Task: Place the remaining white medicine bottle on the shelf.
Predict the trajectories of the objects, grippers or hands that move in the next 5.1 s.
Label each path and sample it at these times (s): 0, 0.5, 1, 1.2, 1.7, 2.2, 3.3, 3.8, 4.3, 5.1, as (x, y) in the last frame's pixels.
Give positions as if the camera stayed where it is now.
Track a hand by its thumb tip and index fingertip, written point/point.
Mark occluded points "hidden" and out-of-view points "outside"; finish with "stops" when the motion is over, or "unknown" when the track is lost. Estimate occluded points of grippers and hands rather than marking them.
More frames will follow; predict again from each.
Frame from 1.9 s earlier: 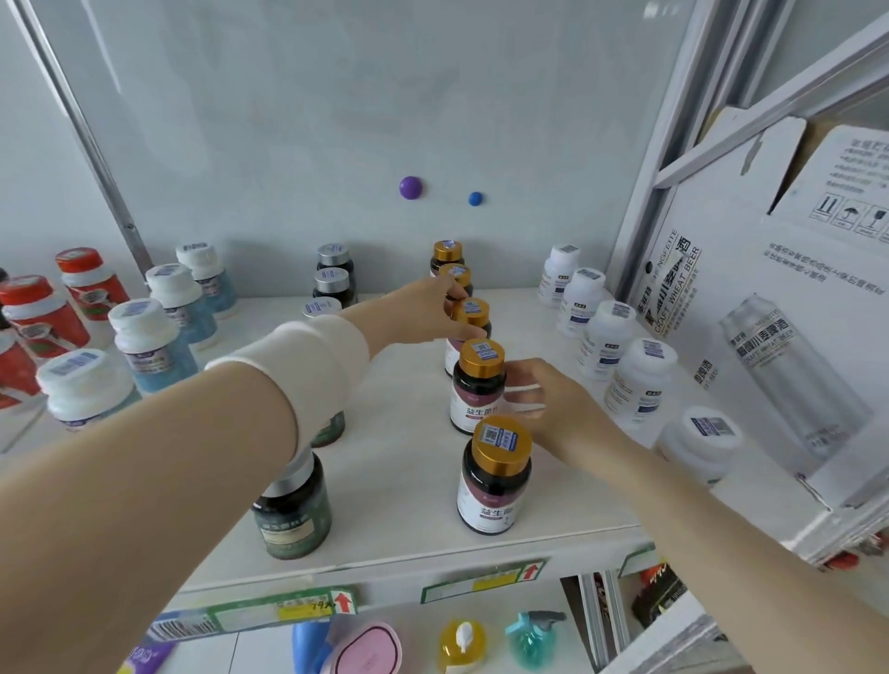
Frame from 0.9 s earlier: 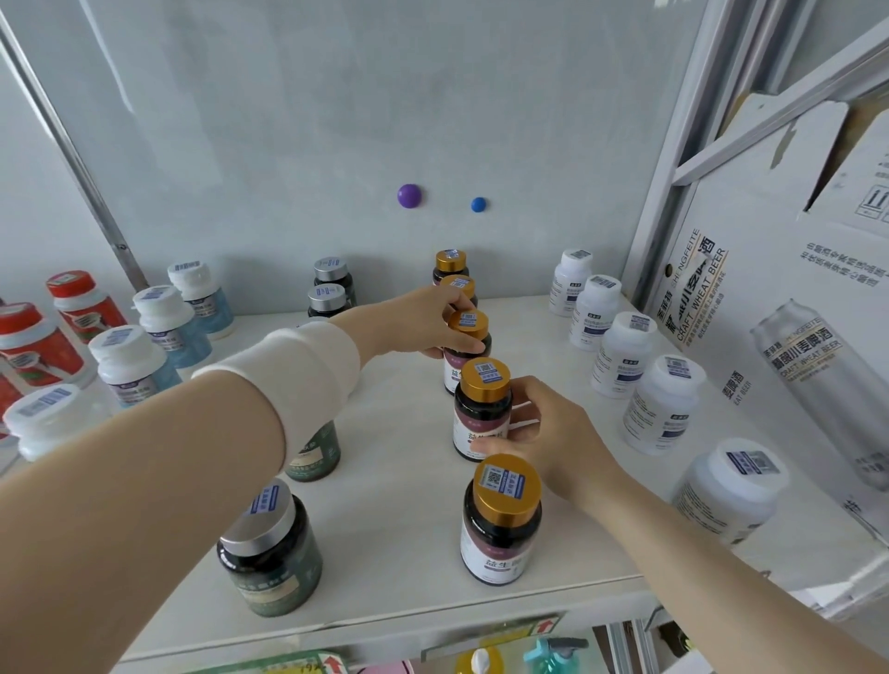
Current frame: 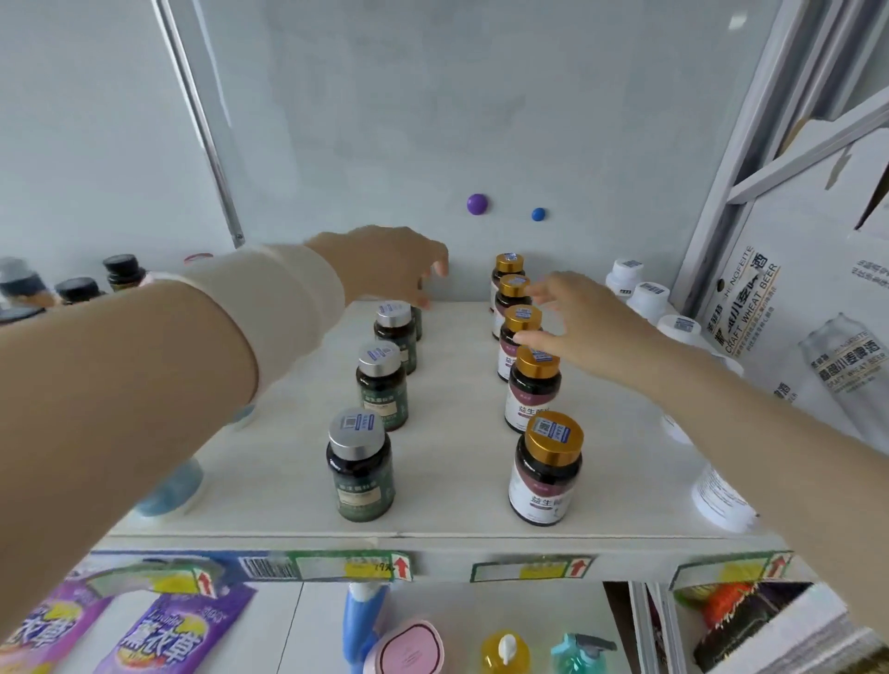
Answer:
white bottle with light blue label: (211, 383) (211, 383) (211, 383) (211, 383) (211, 383) (211, 383) (211, 383) (194, 376) (196, 377) (179, 373)
white bottle with light blue label: (254, 336) (254, 336) (254, 336) (254, 336) (254, 336) (254, 336) (254, 336) (248, 328) (238, 334) (222, 331)
left hand: (430, 304)/(443, 273) (348, 312)/(369, 276) (394, 331)/(388, 308) (406, 326)/(395, 311) (413, 333)/(406, 313) (400, 321)/(395, 297) (229, 319)/(244, 285) (253, 325)/(261, 296) (241, 328)/(255, 298) (71, 285)/(102, 250)
right hand: (509, 330)/(519, 283) (432, 345)/(435, 302) (366, 393)/(402, 338) (360, 401)/(399, 353) (368, 400)/(396, 362) (363, 385)/(412, 330) (235, 387)/(264, 321) (190, 394)/(231, 354) (194, 400)/(227, 357) (133, 318)/(166, 257)

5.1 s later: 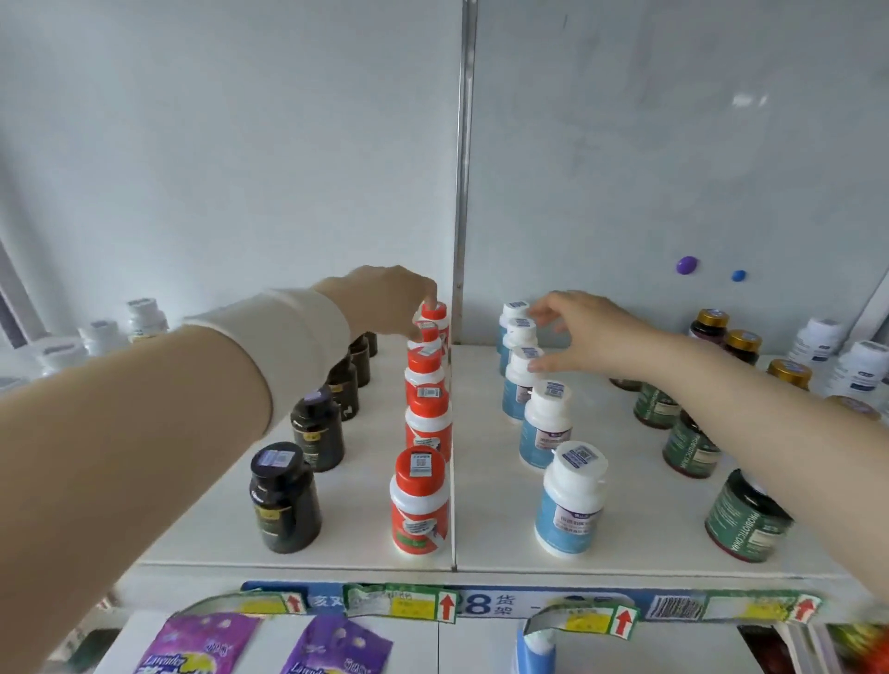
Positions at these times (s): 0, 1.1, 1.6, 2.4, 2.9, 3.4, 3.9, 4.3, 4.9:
black bottle with gold band: (317, 428) (317, 428) (317, 428) (317, 428) (317, 428) (317, 428) (303, 422) (299, 421) (284, 421)
black bottle with gold band: (342, 389) (342, 389) (342, 389) (342, 389) (342, 389) (329, 380) (329, 379) (329, 381) (306, 376)
left hand: (424, 333)/(431, 301) (428, 369)/(430, 342) (435, 374)/(435, 345) (431, 358)/(429, 326) (295, 321)/(315, 297) (329, 371)/(338, 339) (339, 378)/(340, 364) (338, 381)/(344, 366) (327, 371)/(333, 347)
right hand: (522, 366)/(523, 311) (418, 427)/(435, 391) (416, 429)/(436, 390) (409, 406)/(430, 373) (386, 352)/(390, 309) (304, 380)/(339, 354) (300, 431)/(327, 398) (300, 432)/(330, 402) (308, 417)/(344, 371)

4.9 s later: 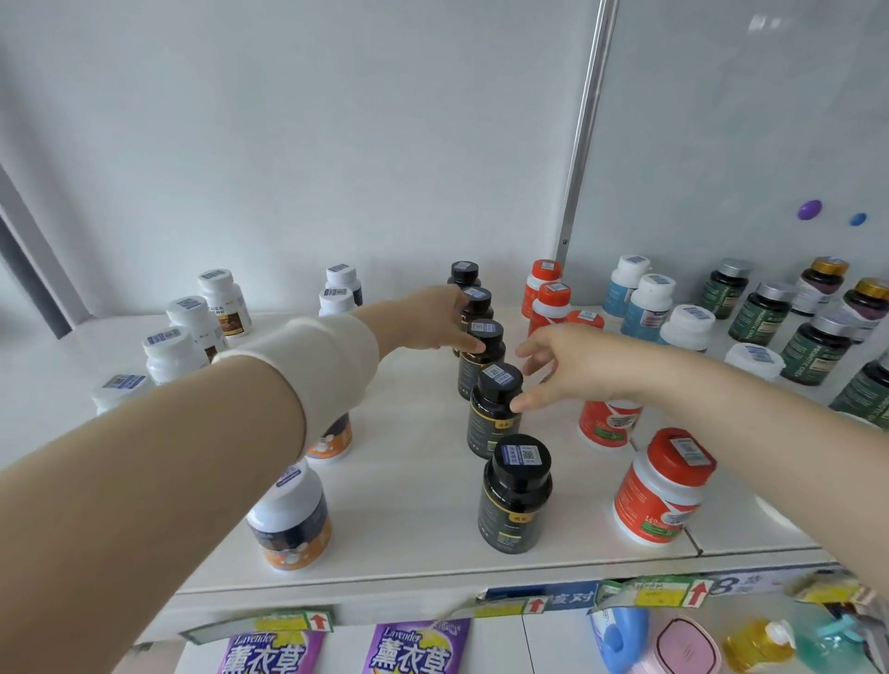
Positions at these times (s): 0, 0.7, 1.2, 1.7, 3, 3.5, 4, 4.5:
black bottle with gold band: (495, 410) (458, 412) stops
white bottle with navy and orange label: (329, 432) (329, 432) (298, 411) (309, 411) (299, 415) stops
white bottle with navy and orange label: (335, 355) (335, 355) (320, 361) (320, 360) (279, 362) stops
white bottle with brown label: (124, 393) (124, 393) (124, 393) (124, 393) (124, 393) (124, 393) (90, 421) (87, 425)
left hand: (485, 346)/(472, 318) (286, 306)/(308, 275) (338, 351)/(333, 308) (341, 357)/(338, 330) (139, 302)/(176, 270) (136, 344)/(163, 309) (174, 356)/(194, 329) (176, 362)/(197, 338)
right hand: (503, 402)/(506, 346) (417, 324)/(402, 297) (304, 420)/(349, 367) (307, 435)/(330, 390) (234, 346)/(233, 290) (153, 395)/(182, 334) (109, 434)/(156, 386) (116, 438)/(146, 395)

